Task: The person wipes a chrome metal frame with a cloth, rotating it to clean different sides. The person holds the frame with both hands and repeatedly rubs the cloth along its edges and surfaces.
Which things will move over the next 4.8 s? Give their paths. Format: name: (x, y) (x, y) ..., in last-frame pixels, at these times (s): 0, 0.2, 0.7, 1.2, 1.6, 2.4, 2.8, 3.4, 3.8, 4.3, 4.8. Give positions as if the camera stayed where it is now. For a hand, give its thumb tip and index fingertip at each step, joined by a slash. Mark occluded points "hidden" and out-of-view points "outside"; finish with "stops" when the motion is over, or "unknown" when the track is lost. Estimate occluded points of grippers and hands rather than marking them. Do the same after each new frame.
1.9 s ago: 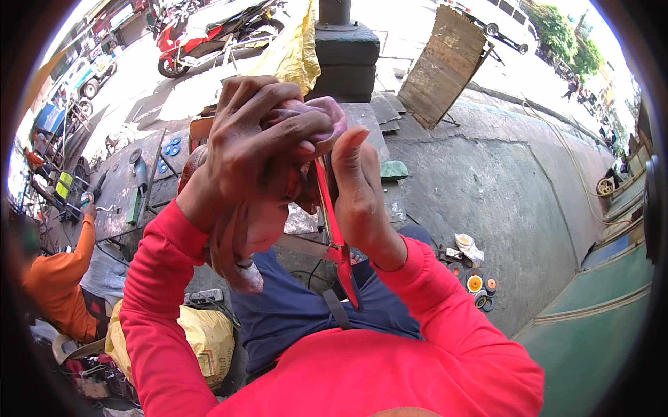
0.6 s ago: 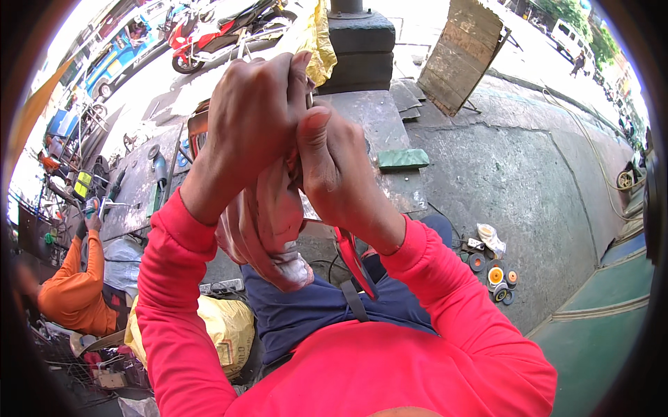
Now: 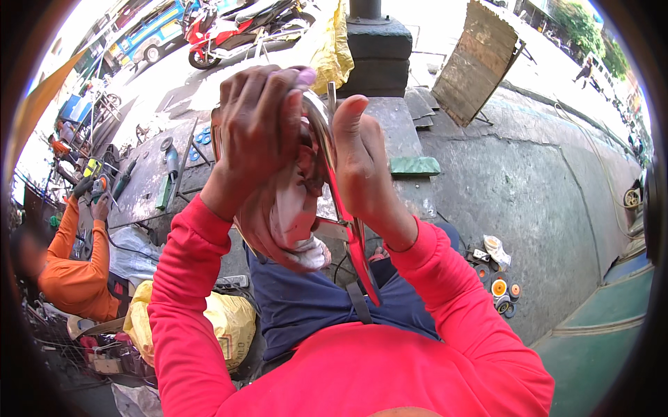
chrome metal frame: (329, 177) (332, 203) (330, 211) (332, 189) (338, 204) (337, 216) (340, 223) (313, 173) (317, 173) (313, 179) (211, 158)
pink and white cloth: (282, 198) (279, 208) (271, 189) (280, 208) (275, 208) (287, 214) (271, 201) (269, 206) (282, 209) (266, 221) (283, 253)
left hand: (300, 88)/(302, 77) (332, 91)/(323, 85) (323, 58)/(320, 39) (314, 83)/(310, 87) (330, 68)/(318, 73) (329, 91)/(324, 88) (320, 69)/(315, 51) (226, 103)/(228, 97) (234, 186)/(237, 180) (230, 159)/(224, 126) (354, 149)/(322, 135)
right hand: (345, 96)/(321, 142) (331, 104)/(316, 137) (322, 106)/(315, 138) (343, 101)/(323, 147) (334, 102)/(319, 132) (337, 108)/(319, 143) (315, 115)/(324, 139) (354, 128)/(346, 158) (408, 126)/(357, 132) (421, 149)/(361, 139) (377, 169)/(321, 165)

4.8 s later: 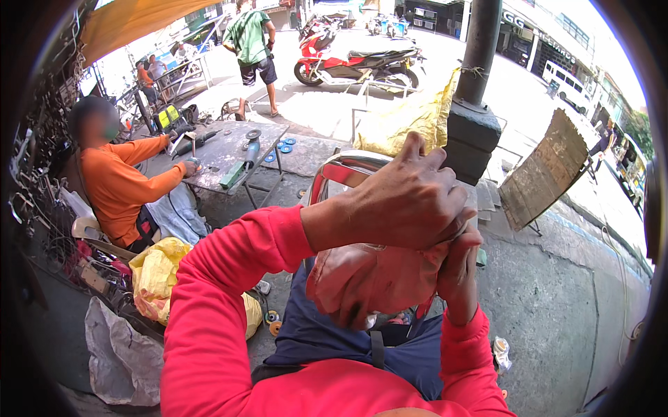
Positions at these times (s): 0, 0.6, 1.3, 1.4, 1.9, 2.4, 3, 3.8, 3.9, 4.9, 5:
chrome metal frame: (350, 177) (392, 223) (392, 226) (389, 227) (397, 234) (395, 238) (402, 234) (393, 236) (393, 236) (386, 245) (387, 245)
pink and white cloth: (371, 276) (352, 246) (336, 245) (331, 259) (275, 283) (275, 287) (316, 271) (317, 269) (317, 268) (312, 259) (316, 260)
left hand: (457, 221)/(438, 202) (334, 177)/(334, 171) (314, 226)/(311, 221) (284, 208)/(286, 210) (287, 241)/(282, 233) (271, 264)/(282, 260) (311, 245)/(318, 237) (294, 237)/(317, 233) (292, 238)/(316, 233) (300, 233)/(317, 224) (327, 247)/(324, 236)
right hand: (478, 240)/(426, 223) (467, 221)/(432, 209) (463, 191)/(435, 194) (469, 188)/(440, 195) (485, 194)/(458, 202) (485, 186)/(459, 195) (476, 177)/(453, 197) (451, 176)/(439, 209) (449, 176)/(438, 208) (444, 178)/(433, 207) (447, 175)/(431, 205)

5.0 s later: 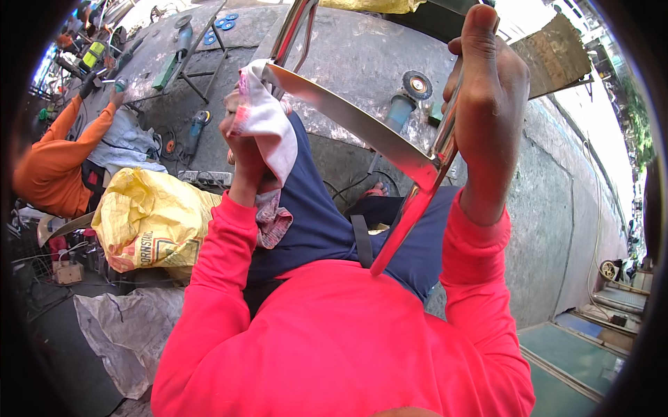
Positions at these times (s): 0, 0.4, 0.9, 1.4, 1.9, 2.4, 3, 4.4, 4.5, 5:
chrome metal frame: (365, 109) (368, 107) (365, 102) (358, 110) (372, 109) (386, 106) (411, 101) (395, 92) (398, 87) (381, 78)
pink and white cloth: (266, 141) (274, 140) (279, 160) (266, 142) (288, 130) (278, 180) (287, 171) (284, 129) (286, 119) (269, 96)
left hand: (277, 120)/(272, 107) (287, 108)/(275, 93) (287, 134)/(269, 115) (271, 130)/(264, 108) (295, 104)/(277, 76) (287, 160)/(280, 140) (298, 141)/(302, 110) (295, 99)/(273, 63) (292, 83)/(279, 58) (275, 39)/(260, 18)
right hand: (490, 3)/(446, 50) outside/(447, 14) outside/(441, 24) outside/(433, 24) (473, 6)/(456, 50) (468, 41)/(459, 66) (493, 69)/(482, 81) (473, 45)/(472, 59) (466, 42)/(471, 58) (442, 35)/(461, 59)

